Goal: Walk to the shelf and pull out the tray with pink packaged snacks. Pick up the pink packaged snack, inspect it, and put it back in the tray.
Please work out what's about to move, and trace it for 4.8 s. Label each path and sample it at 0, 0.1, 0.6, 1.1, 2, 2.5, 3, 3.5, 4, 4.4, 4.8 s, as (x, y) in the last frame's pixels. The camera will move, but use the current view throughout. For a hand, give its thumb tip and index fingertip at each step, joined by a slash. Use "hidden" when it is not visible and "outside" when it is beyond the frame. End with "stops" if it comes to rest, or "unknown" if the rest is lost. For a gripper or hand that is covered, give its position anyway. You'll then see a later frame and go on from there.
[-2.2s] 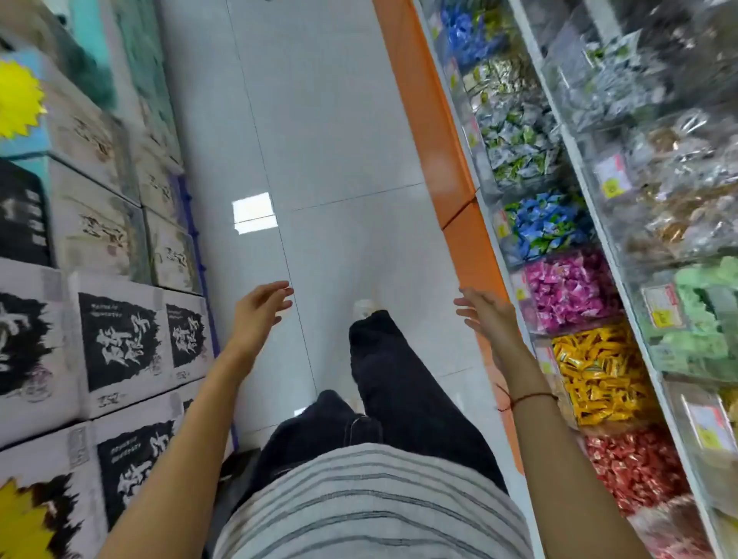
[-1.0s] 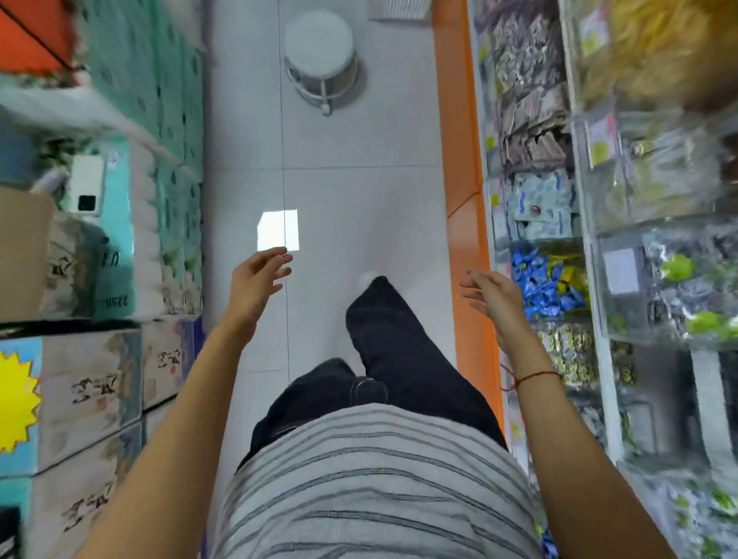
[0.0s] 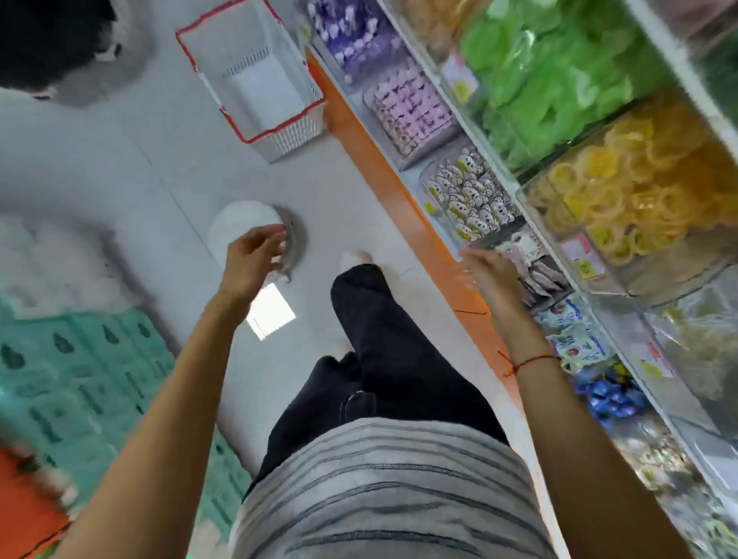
clear plastic tray of pink snacks: (409, 112) (409, 112) (409, 112) (409, 112) (411, 114) (415, 114) (395, 133) (411, 134) stops
left hand: (280, 236)/(287, 230) (287, 182)/(296, 181) (350, 62)/(349, 59) (378, 85)/(388, 76) (382, 81)/(386, 81) (387, 71)/(384, 79) (366, 83)/(368, 91) (375, 93)/(378, 89) (373, 79)/(377, 86) (393, 77)/(403, 71) (391, 74)/(400, 71)
right hand: (464, 256)/(458, 253) (456, 222)/(450, 222) (420, 138)/(427, 144) (418, 144)/(437, 134) (420, 145)/(432, 145) (432, 138)/(434, 143) (410, 148)/(412, 158) (420, 154)/(437, 140) (408, 141)/(424, 138) (427, 74)/(434, 71) (443, 58)/(445, 67)

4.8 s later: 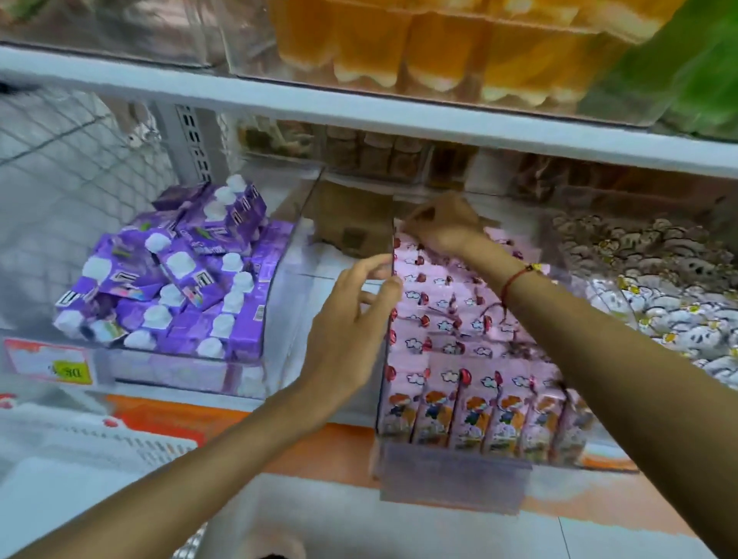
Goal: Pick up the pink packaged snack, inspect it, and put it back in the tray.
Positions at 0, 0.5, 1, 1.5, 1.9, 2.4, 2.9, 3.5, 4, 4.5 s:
pink packaged snack bar: (409, 231) (477, 247) (456, 357) (477, 312) (464, 325) (473, 361) (448, 356) (412, 308) (442, 345) (372, 249)
left hand: (399, 278)/(406, 261) (420, 287)/(404, 238) (431, 407)/(433, 365) (438, 356)/(450, 302) (461, 376)/(442, 310) (470, 397)/(492, 360) (435, 382)/(465, 343) (422, 368)/(418, 308) (407, 360)/(398, 285) (360, 252)/(318, 230)
right hand: (400, 217)/(407, 229) (546, 208)/(543, 213) (490, 322)/(462, 328) (477, 322)/(501, 270) (468, 335)/(502, 273) (493, 343)/(484, 308) (471, 344)/(461, 298) (428, 413)/(484, 292) (479, 355)/(465, 322) (443, 361)/(450, 302)

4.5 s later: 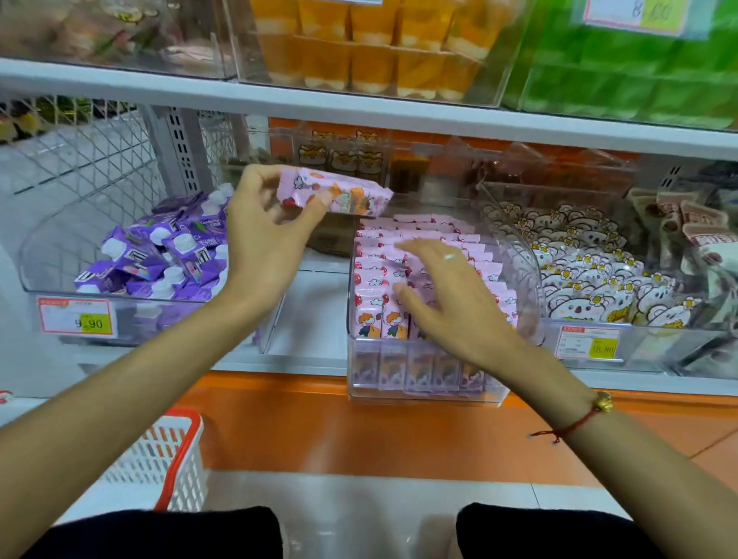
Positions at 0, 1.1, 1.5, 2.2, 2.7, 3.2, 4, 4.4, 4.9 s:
pink packaged snack bar: (336, 192) (367, 204) (366, 209) hidden hidden hidden hidden hidden hidden
pink packaged snack bar: hidden hidden hidden (364, 221) (432, 209) (425, 274) (435, 268) (440, 266) (396, 235)
left hand: (327, 195)/(298, 180) (360, 211)/(352, 187) (348, 284)/(366, 244) (353, 251)/(351, 240) (386, 218)/(376, 191) (430, 312)/(425, 263) (442, 284)/(449, 260) (442, 288)/(447, 258) (417, 270)/(393, 233)
right hand: (395, 282)/(397, 243) (411, 263)/(398, 250) (368, 219)/(360, 200) (361, 219)/(364, 222) (457, 186)/(462, 182) (464, 227)/(451, 228) (441, 248)/(440, 238) (442, 247)/(438, 229) (414, 295)/(425, 218)

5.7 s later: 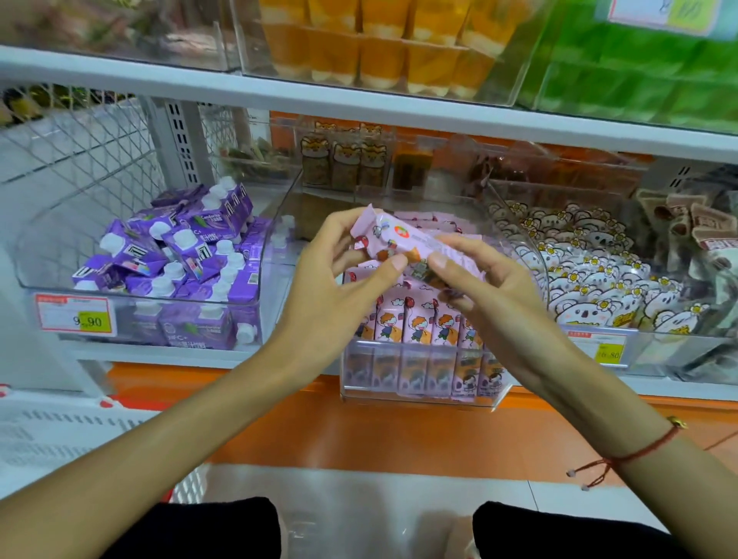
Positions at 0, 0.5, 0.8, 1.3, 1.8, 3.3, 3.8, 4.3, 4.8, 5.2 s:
pink packaged snack bar: (415, 247) (343, 177) (362, 188) (365, 217) hidden hidden hidden hidden hidden hidden
pink packaged snack bar: hidden hidden hidden hidden (372, 229) (418, 230) (420, 240) (416, 250) (391, 228) (377, 226)
left hand: (404, 260)/(391, 215) (342, 192)/(325, 161) (367, 194)/(362, 159) (362, 214)/(353, 182) (356, 263)/(353, 240) (432, 275)/(412, 234) (433, 269)/(410, 230) (413, 253)/(417, 243) (378, 258)/(380, 202) (390, 253)/(367, 220)
right hand: (435, 262)/(424, 241) (380, 230)/(375, 213) (376, 239)/(369, 230) (375, 218)/(367, 205) (365, 221)/(369, 223) (427, 221)/(427, 213) (409, 233)/(422, 231) (423, 222)/(412, 238) (398, 233)/(399, 201) (372, 283)/(385, 223)

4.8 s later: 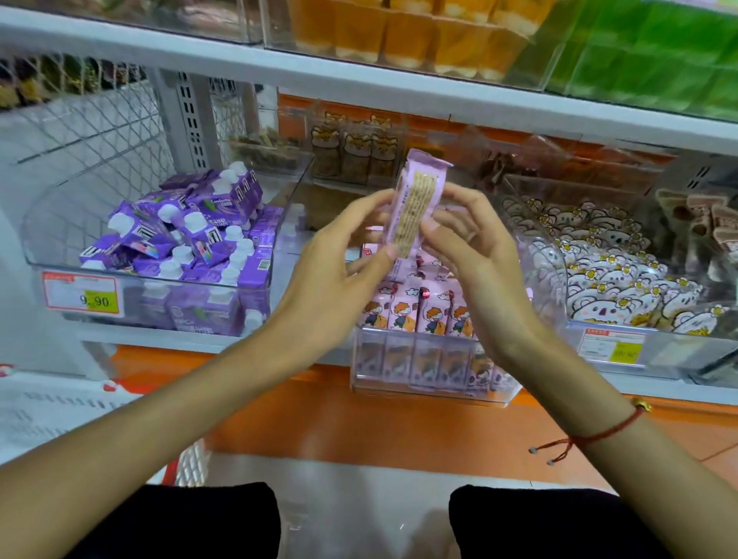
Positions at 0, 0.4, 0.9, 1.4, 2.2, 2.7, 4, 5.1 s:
pink packaged snack bar: (413, 214) (399, 212) (412, 219) (364, 168) (381, 212) hidden hidden hidden
pink packaged snack bar: hidden hidden hidden hidden hidden (380, 231) (449, 252) (445, 231)
left hand: (397, 246)/(402, 187) (411, 240)/(387, 206) (406, 227)/(392, 184) (362, 177)/(355, 142) (386, 209)/(391, 177) (371, 264)/(372, 234) (450, 290)/(448, 236) (444, 272)/(443, 221)
right hand: (420, 220)/(421, 187) (391, 271)/(407, 209) (451, 219)/(442, 222) (408, 218)/(402, 201) (388, 235)/(378, 222) (382, 224)/(378, 221) (498, 206)/(480, 211) (456, 234)/(453, 185)

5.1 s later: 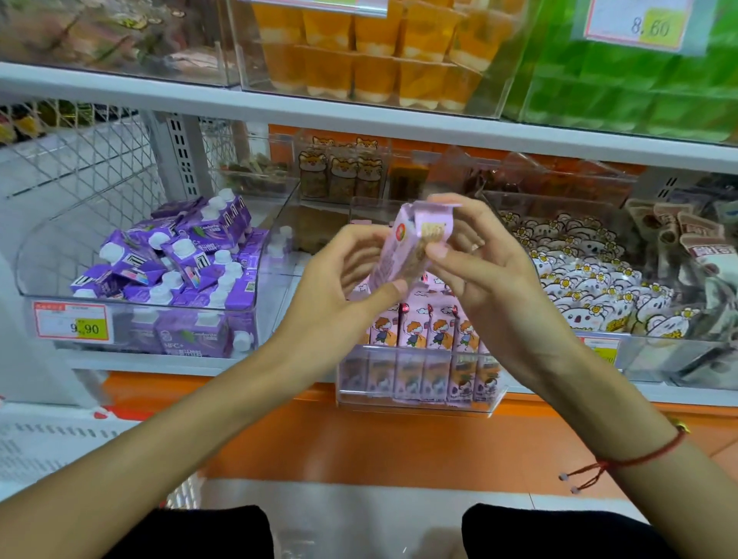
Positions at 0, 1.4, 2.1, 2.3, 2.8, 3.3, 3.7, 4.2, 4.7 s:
pink packaged snack bar: (409, 250) (308, 208) (363, 225) (366, 241) hidden hidden hidden hidden hidden
pink packaged snack bar: hidden hidden hidden hidden (359, 259) (352, 214) (380, 256) (407, 261) (411, 261)
left hand: (414, 288)/(410, 240) (303, 214)/(281, 182) (372, 241)/(373, 214) (368, 232)/(376, 213) (370, 254)/(369, 247) (331, 185)/(331, 180) (367, 214)/(374, 207) (427, 299)/(399, 249) (427, 284)/(412, 249)
right hand: (421, 252)/(417, 208) (376, 241)/(365, 244) (373, 264)/(363, 253) (374, 263)/(365, 247) (383, 276)/(376, 256) (387, 275)/(382, 257) (386, 275)/(375, 240) (406, 262)/(413, 262) (410, 262)/(418, 241)

